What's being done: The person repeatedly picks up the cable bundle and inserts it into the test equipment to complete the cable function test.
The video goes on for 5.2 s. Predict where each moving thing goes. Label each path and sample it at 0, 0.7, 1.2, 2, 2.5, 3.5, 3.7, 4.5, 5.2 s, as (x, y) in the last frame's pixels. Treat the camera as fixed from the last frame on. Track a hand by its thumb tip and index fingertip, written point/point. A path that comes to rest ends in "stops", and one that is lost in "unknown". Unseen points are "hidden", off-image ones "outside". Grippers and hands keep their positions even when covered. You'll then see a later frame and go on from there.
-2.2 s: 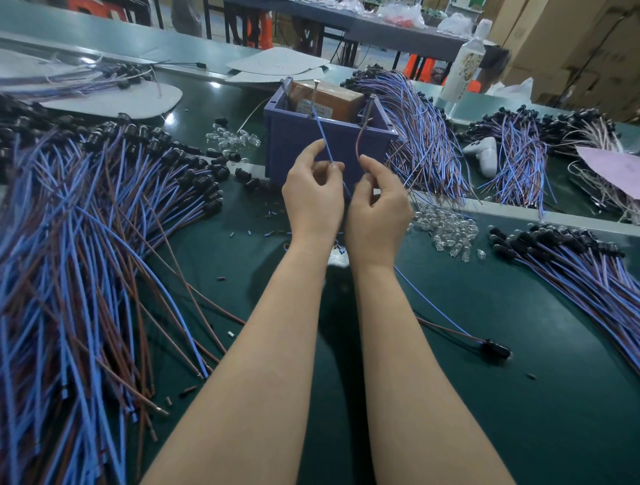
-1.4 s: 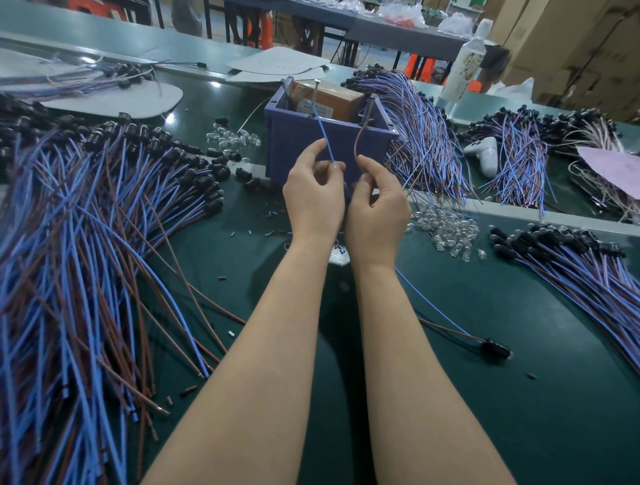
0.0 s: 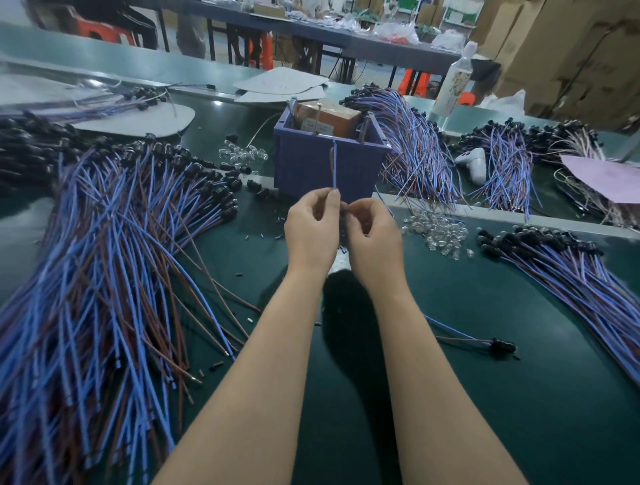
blue and brown cable with black lamp socket: (430, 320) (372, 309) (369, 305) (369, 321) (380, 302) (347, 226) stops
left hand: (333, 192)/(340, 194) (367, 239)/(380, 249) (366, 236)/(376, 248) (378, 250)/(388, 264) (350, 222)/(362, 227) (333, 179)/(337, 184) stops
right hand: (349, 215)/(344, 209) (401, 217)/(393, 204) (393, 212)/(392, 204) (411, 221)/(399, 227) (381, 221)/(375, 224) (365, 194)/(361, 197) stops

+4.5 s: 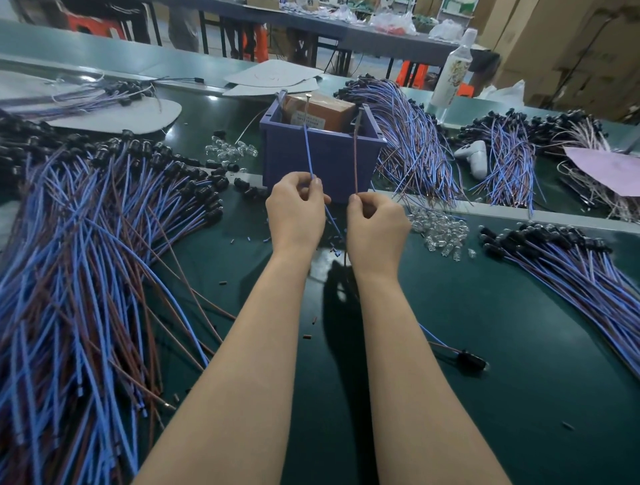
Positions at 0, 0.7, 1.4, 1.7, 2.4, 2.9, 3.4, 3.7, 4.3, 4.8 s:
blue and brown cable with black lamp socket: (338, 230) (338, 230) (373, 276) (556, 157) outside hidden hidden hidden hidden hidden
left hand: (315, 177)/(319, 178) (319, 177)/(323, 180) (364, 144)/(367, 141) (546, 125)/(526, 147) (596, 304)/(603, 304) (572, 266)/(585, 268) (236, 166)/(243, 147) (111, 170)/(108, 149) (113, 167)/(107, 146) (188, 162)/(194, 150)
right hand: (357, 192)/(352, 195) (355, 194)/(350, 196) (353, 180)/(341, 173) outside outside outside/(619, 313) (270, 209)/(261, 205) (149, 241)/(157, 232) (165, 219)/(163, 222) (227, 184)/(224, 178)

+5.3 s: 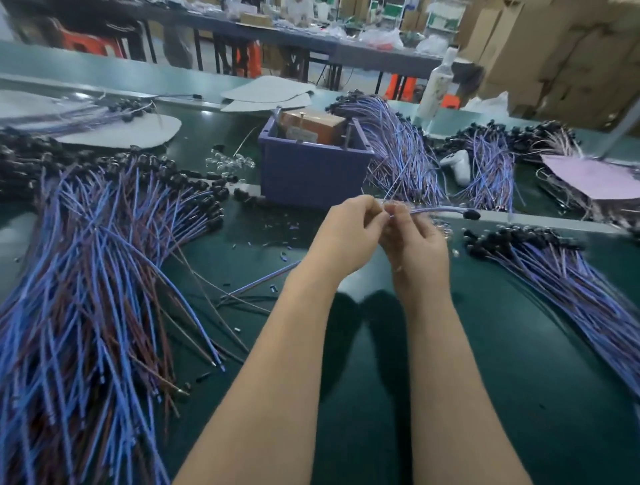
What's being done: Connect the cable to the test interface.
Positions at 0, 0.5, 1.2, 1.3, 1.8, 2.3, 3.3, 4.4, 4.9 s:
blue and brown cable with black lamp socket: (385, 208) (402, 226) (456, 246) (453, 247) (407, 246) (404, 263) (393, 280) (390, 289) (389, 289)
left hand: (385, 214)/(385, 223) (329, 229)/(331, 233) (305, 217)/(307, 227) (293, 220)/(299, 216) (344, 216)/(355, 228) (324, 187)/(330, 190) (315, 206)/(312, 189) stops
right hand: (396, 208)/(385, 209) (415, 223)/(411, 228) (419, 226)/(409, 230) (411, 225)/(403, 228) (354, 218)/(339, 223) (341, 209)/(334, 210) (360, 219)/(366, 197) (353, 218)/(356, 200) (349, 221)/(350, 202)

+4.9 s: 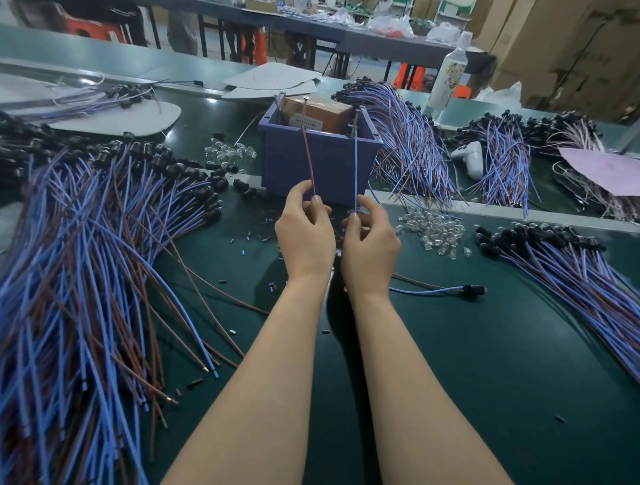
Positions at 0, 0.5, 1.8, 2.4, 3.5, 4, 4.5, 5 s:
blue and brown cable with black lamp socket: (395, 289) (395, 289) (396, 290) (396, 291) (398, 293) (594, 135) outside (620, 303)
left hand: (313, 195)/(312, 181) (318, 197)/(313, 182) (318, 197)/(312, 181) (316, 196)/(308, 175) (332, 195)/(335, 193) (597, 130)/(613, 125) outside (592, 285)/(608, 301)
right hand: (354, 215)/(355, 195) (354, 217)/(352, 197) (353, 218)/(350, 200) (352, 216)/(349, 199) (351, 216)/(347, 208) (510, 188)/(514, 199) outside outside/(617, 307)

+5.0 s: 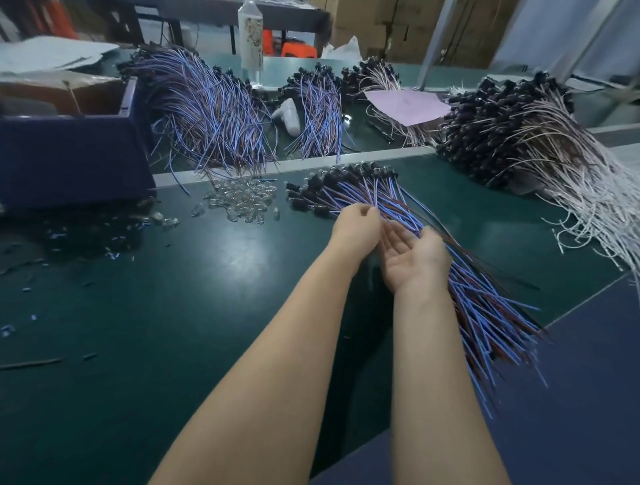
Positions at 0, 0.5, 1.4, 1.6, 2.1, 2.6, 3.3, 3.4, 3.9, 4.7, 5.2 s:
blue and brown cable with black lamp socket: hidden hidden hidden outside (104, 170) (167, 201) (183, 201) (197, 199) (197, 196) (91, 206) (84, 216)
left hand: (373, 211)/(385, 221) (231, 166)/(236, 156) outside outside (88, 168)/(104, 184) (130, 207)/(141, 214) (109, 219)/(116, 224) (99, 219)/(107, 224) (56, 212)/(74, 220) (56, 195)/(75, 199) (58, 209)/(62, 207)
right hand: (416, 226)/(388, 224) (252, 196)/(241, 187) outside outside (198, 158)/(239, 167) (202, 179)/(184, 180) (203, 185)/(188, 196) (218, 184)/(202, 193) (214, 187)/(199, 196) (99, 204)/(88, 236) (92, 214)/(94, 218)

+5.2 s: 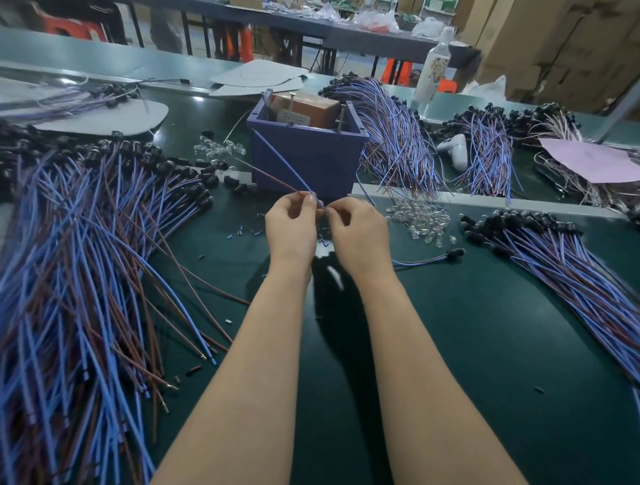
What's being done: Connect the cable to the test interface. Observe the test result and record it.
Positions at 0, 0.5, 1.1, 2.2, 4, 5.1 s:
blue and brown cable with black lamp socket: (322, 207) (339, 238) (344, 244) (340, 229) (596, 241) hidden
left hand: (308, 198)/(316, 198) (303, 193)/(300, 181) (315, 203)/(316, 193) (307, 197)/(303, 183) (542, 235)/(555, 226) (367, 174)/(379, 165)
right hand: (329, 207)/(323, 210) (370, 213)/(369, 187) (355, 221)/(354, 190) (350, 225)/(342, 196) (620, 257)/(627, 255) (382, 208)/(373, 201)

